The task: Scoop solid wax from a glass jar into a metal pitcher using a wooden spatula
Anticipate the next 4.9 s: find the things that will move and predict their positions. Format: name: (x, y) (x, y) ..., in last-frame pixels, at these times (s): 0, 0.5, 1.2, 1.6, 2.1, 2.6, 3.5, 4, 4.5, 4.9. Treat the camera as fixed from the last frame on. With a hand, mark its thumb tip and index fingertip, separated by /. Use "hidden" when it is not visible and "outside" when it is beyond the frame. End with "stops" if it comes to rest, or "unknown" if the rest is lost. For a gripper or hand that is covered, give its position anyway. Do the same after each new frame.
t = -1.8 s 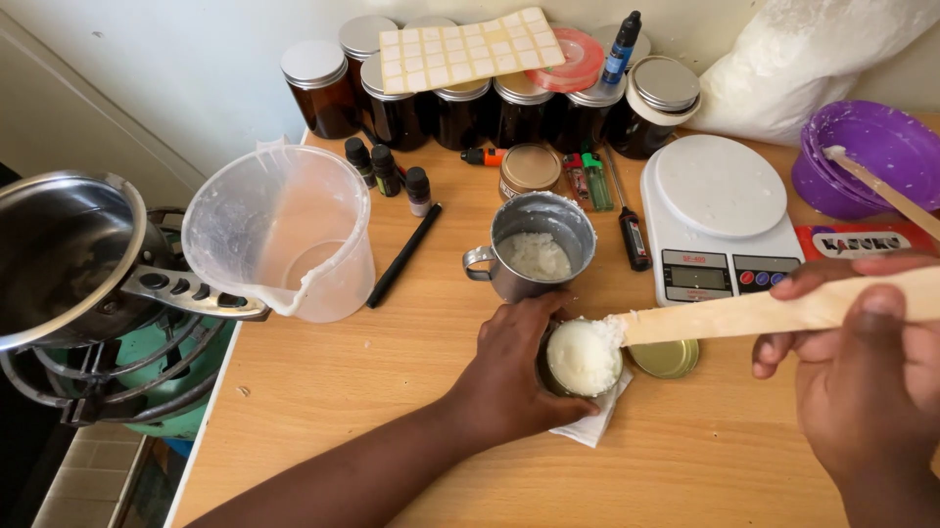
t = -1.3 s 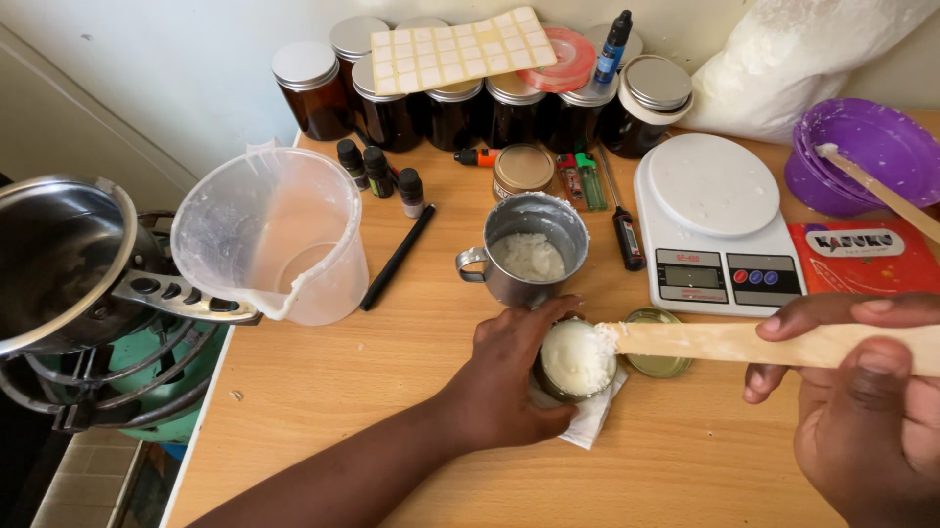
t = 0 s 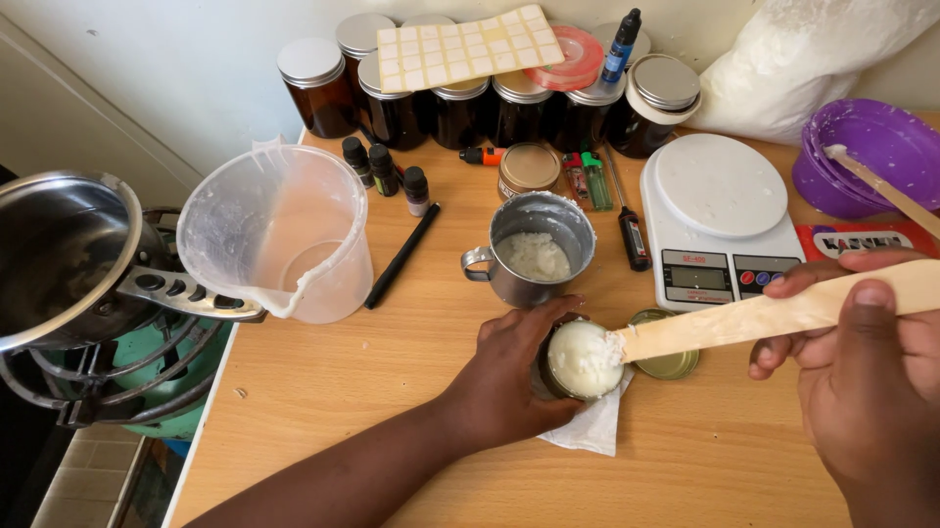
wooden spatula: (786, 314) (794, 331) (733, 315) (689, 321) (720, 250) (683, 254) (784, 320) (790, 351) (769, 332) (719, 318)
right hand: (875, 286)/(854, 266) (851, 303)/(849, 292) (775, 286)/(781, 275) (735, 290)/(731, 287) (820, 269)/(817, 246) (790, 276)/(766, 264) (936, 290)/(874, 267) (911, 322)/(880, 291) (848, 289)/(839, 283) (788, 276)/(785, 270)

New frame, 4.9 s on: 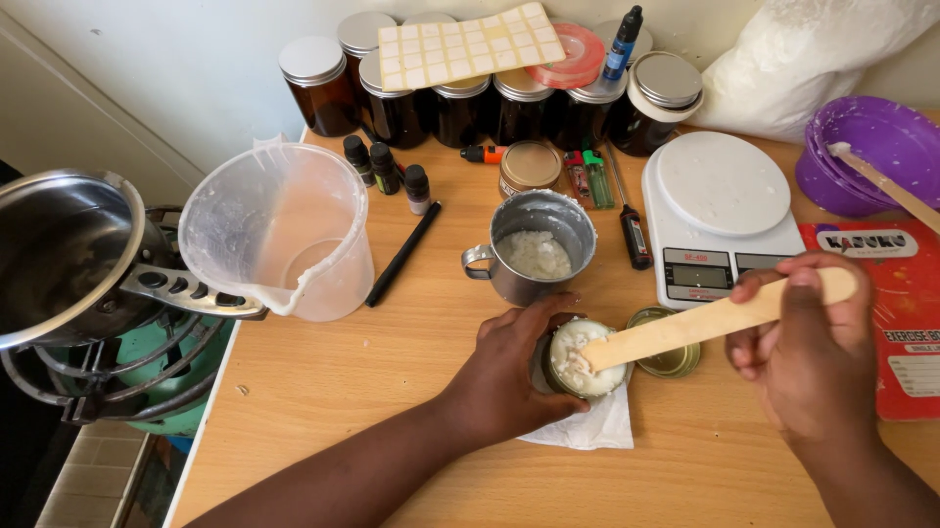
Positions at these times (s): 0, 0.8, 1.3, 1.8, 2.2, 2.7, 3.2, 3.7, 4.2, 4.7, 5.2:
wooden spatula: (723, 317) (796, 356) (763, 329) (757, 315) (805, 346) (779, 330) (722, 314) (797, 353) (756, 321) (785, 312) (789, 338)
white paper tissue: (595, 419) (606, 417) (608, 418) (614, 410) (616, 410) (616, 410) (616, 410) (620, 406) (620, 406) (626, 378) (628, 379)
right hand: (793, 274)/(790, 268) (900, 337)/(888, 296) (826, 295)/(842, 285) (842, 286)/(841, 267) (908, 352)/(882, 310) (852, 295)/(848, 297) (791, 272)/(791, 269) (892, 351)/(878, 323) (820, 283)/(826, 275) (858, 275)/(858, 269) (858, 314)/(857, 310)

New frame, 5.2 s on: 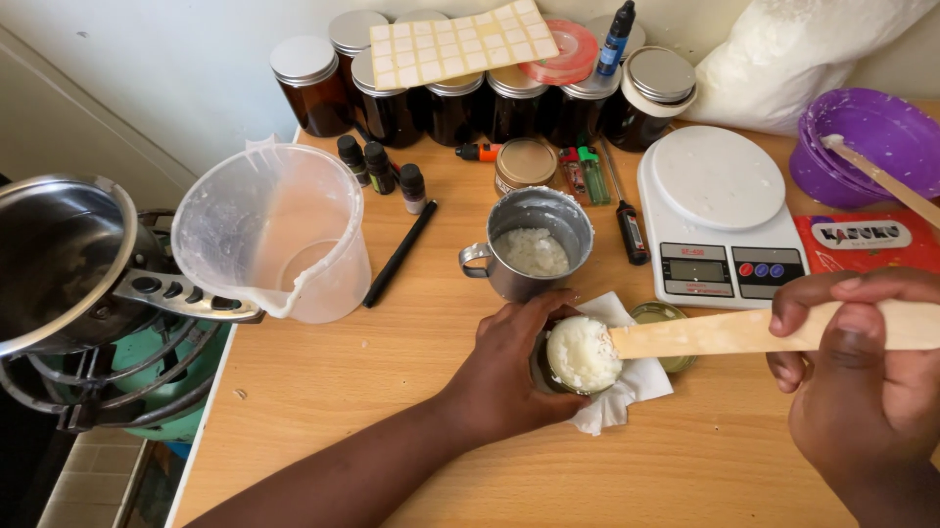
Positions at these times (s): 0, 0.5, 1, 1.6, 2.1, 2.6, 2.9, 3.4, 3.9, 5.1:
wooden spatula: (786, 330) (715, 302) (784, 326) (718, 297) (758, 299) (746, 289) (765, 280) (782, 205) (707, 95) (700, 240)
small glass jar of white wax: (580, 355) (581, 354) (582, 355) (579, 356) (580, 354) (573, 349) (580, 350) (579, 324) (535, 169) (546, 179)
white paper tissue: (626, 374) (626, 374) (626, 374) (626, 374) (626, 374) (619, 380) (602, 398) (586, 391) (582, 368) (582, 368)
left hand: (586, 406)/(576, 299) (586, 407)/(575, 298) (585, 407)/(574, 295) (598, 408)/(574, 295) (613, 406)/(576, 279) (607, 401)/(573, 281) (611, 405)/(579, 280) (611, 383)/(556, 246) (548, 231)/(528, 91) (518, 214)/(566, 119)
right hand: (854, 306)/(853, 301) (778, 260)/(774, 257) (887, 324)/(861, 300) (789, 251)/(773, 241) (831, 282)/(833, 210) (752, 331)/(703, 299) (657, 405)/(611, 411) (656, 410)/(600, 403) (757, 153)/(721, 129) (776, 260)/(752, 245)

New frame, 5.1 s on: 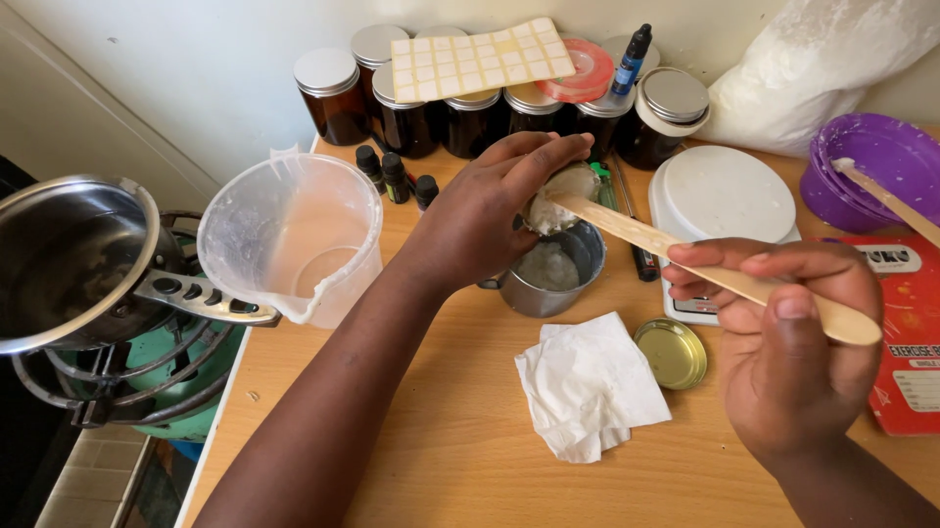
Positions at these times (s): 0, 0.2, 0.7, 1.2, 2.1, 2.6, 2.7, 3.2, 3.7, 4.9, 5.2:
wooden spatula: (712, 265) (755, 271) (697, 286) (729, 273) (682, 302) (711, 281) (737, 264) (766, 250) (730, 275) (751, 240) (729, 258)
left hand: (530, 230)/(582, 141) (533, 225)/(584, 140) (534, 230)/(587, 136) (522, 231)/(585, 136) (525, 239)/(579, 139) (521, 229)/(586, 151) (524, 230)/(588, 150) (532, 230)/(581, 138) (531, 228)/(585, 147) (514, 224)/(595, 146) (514, 219)/(596, 152)
right hand: (787, 289)/(763, 273) (861, 308)/(828, 273) (764, 319)/(753, 280) (795, 314)/(794, 272) (685, 344)/(674, 315) (756, 291)/(703, 271) (805, 259)/(742, 254) (865, 274)/(780, 244) (784, 307)/(733, 287) (926, 264)/(822, 251) (875, 268)/(789, 266)

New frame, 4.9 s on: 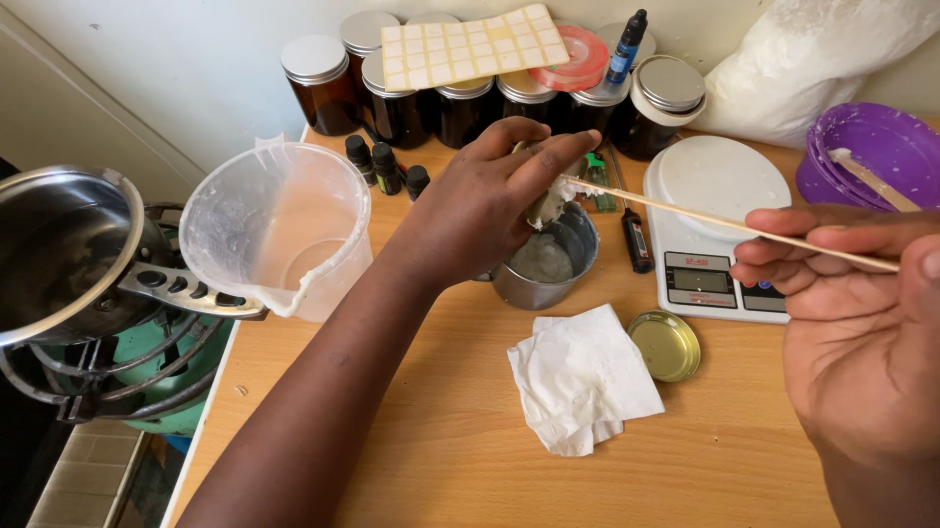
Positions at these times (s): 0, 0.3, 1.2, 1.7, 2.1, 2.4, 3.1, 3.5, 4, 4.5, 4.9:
wooden spatula: (749, 230) (726, 249) (727, 302) (698, 296) (730, 286) (710, 290) (749, 251) (758, 254) (739, 253) (764, 253) (749, 267)
left hand: (508, 216)/(590, 134) (507, 210)/(590, 141) (524, 207)/(595, 146) (527, 203)/(597, 150) (513, 217)/(593, 144) (510, 219)/(592, 140) (512, 221)/(596, 151) (497, 222)/(594, 158) (503, 224)/(595, 158) (520, 215)/(596, 155) (510, 223)/(595, 165)
right hand: (928, 254)/(821, 242) (876, 258)/(787, 257) (772, 322)/(724, 314) (727, 306)/(682, 303) (762, 321)/(725, 303) (752, 336)/(724, 321) (814, 266)/(776, 265) (833, 258)/(779, 261) (800, 261)/(760, 260) (864, 266)/(808, 271) (805, 275)/(764, 277)

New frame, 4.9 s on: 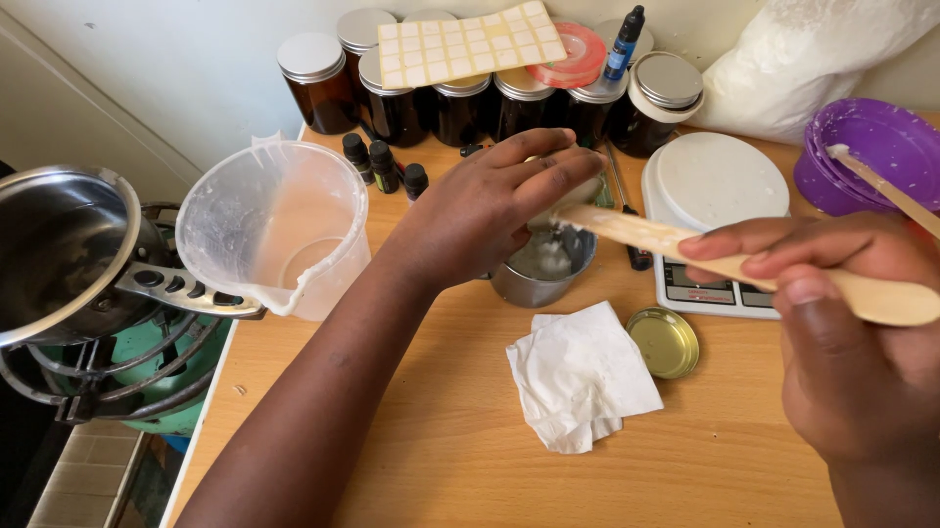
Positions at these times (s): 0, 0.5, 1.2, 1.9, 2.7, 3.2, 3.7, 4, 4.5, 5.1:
wooden spatula: (746, 261) (745, 234) (724, 216) (655, 231) (683, 220) (751, 203) (775, 197) (767, 187) (723, 235) (690, 214)
small glass jar of white wax: (562, 192) (555, 176) (637, 217) (583, 367) (567, 378) stops
left hand: (508, 220)/(593, 161) (526, 180)/(586, 142) (657, 293)/(609, 128) (613, 421)/(573, 305) (494, 260)/(477, 236) (495, 264)/(485, 262) (494, 263)/(482, 259) (493, 268)/(475, 248) (488, 260)/(463, 241) (485, 267)/(448, 226)
right hand: (802, 268)/(762, 271) (889, 227)/(819, 231) (760, 205)/(734, 177) (735, 197)/(698, 200) (742, 196)/(716, 194) (812, 182)/(785, 184) (841, 170)/(815, 176) (857, 160)/(809, 165) (750, 231)/(716, 214) (757, 198)/(706, 202)

